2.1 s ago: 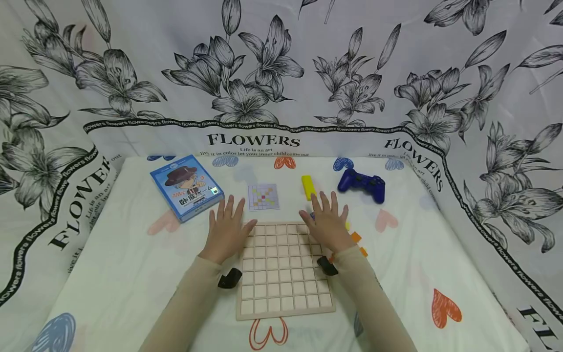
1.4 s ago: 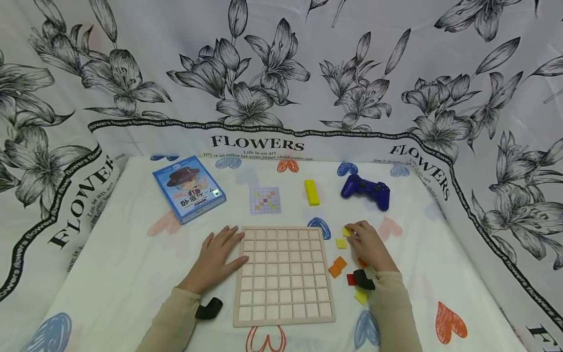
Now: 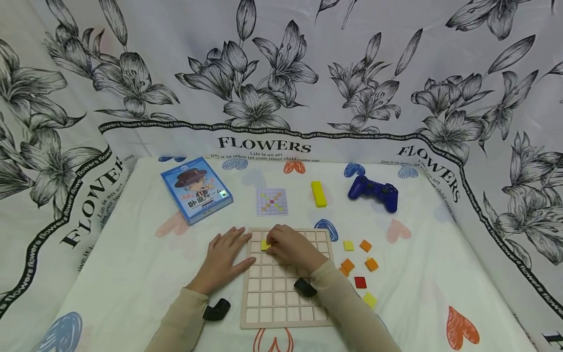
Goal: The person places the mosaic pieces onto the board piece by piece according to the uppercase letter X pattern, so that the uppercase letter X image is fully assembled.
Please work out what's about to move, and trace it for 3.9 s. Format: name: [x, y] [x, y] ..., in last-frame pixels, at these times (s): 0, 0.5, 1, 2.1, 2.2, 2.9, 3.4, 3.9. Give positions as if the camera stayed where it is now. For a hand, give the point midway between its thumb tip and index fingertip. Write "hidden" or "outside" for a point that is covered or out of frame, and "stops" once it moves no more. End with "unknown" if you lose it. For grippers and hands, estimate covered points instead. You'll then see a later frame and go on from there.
orange square tile: [365, 245] [365, 245] [365, 245] [365, 245] [364, 244] [330, 236] [313, 246] [311, 246]
right hand: [260, 249] [261, 250] [262, 250] [360, 250] [361, 248] [326, 240] [309, 249] [308, 249]

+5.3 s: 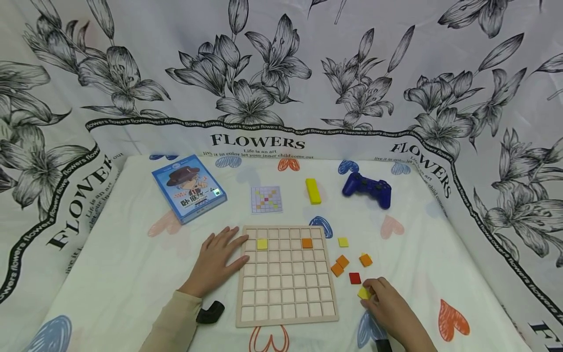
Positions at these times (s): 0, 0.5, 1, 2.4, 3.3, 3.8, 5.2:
yellow square tile: [364, 293] [342, 264] [282, 254] [272, 256] stops
orange square tile: [365, 259] [365, 259] [365, 259] [365, 259] [365, 259] [368, 258] [296, 254]
right hand: [357, 298] [339, 275] [278, 261] [266, 261] [359, 263] [362, 259] [291, 259]

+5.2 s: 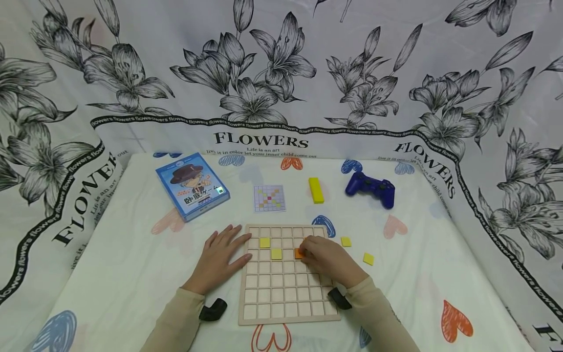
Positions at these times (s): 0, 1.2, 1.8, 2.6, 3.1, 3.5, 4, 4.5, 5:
yellow square tile: [369, 259] hidden [369, 260] [329, 246] [292, 265] stops
right hand: [294, 258] [339, 249] [364, 264] [324, 254] [289, 270] [284, 272] [284, 272] [311, 250] [340, 242]

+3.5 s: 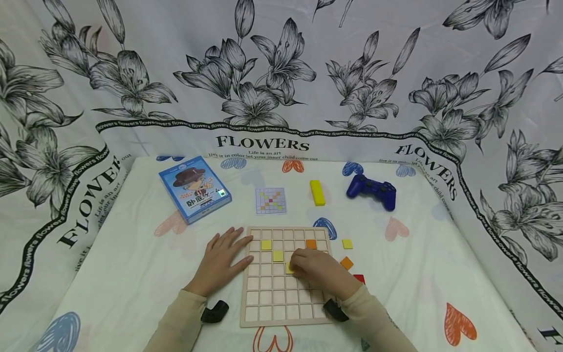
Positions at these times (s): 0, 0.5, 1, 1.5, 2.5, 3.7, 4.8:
yellow square tile: [347, 243] [347, 243] [347, 243] [347, 242] [282, 280] stops
right hand: [286, 274] [285, 274] [312, 252] [342, 244] [278, 285] [292, 280] [348, 280]

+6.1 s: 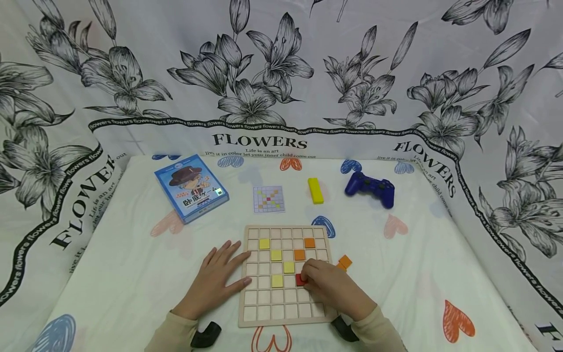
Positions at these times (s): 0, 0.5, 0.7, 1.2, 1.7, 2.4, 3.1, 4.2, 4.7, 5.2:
orange square tile: [345, 261] [345, 261] [345, 261] [345, 261] [346, 262] [335, 257] [265, 298] stops
right hand: [297, 287] [298, 287] [297, 287] [344, 258] [340, 263] [328, 258] [257, 303] [255, 306] [279, 284] [335, 273]

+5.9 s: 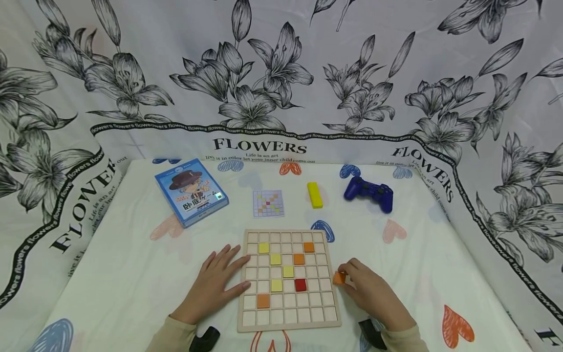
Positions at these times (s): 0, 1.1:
orange square tile: [339, 279] [316, 298]
right hand: [333, 284] [310, 302]

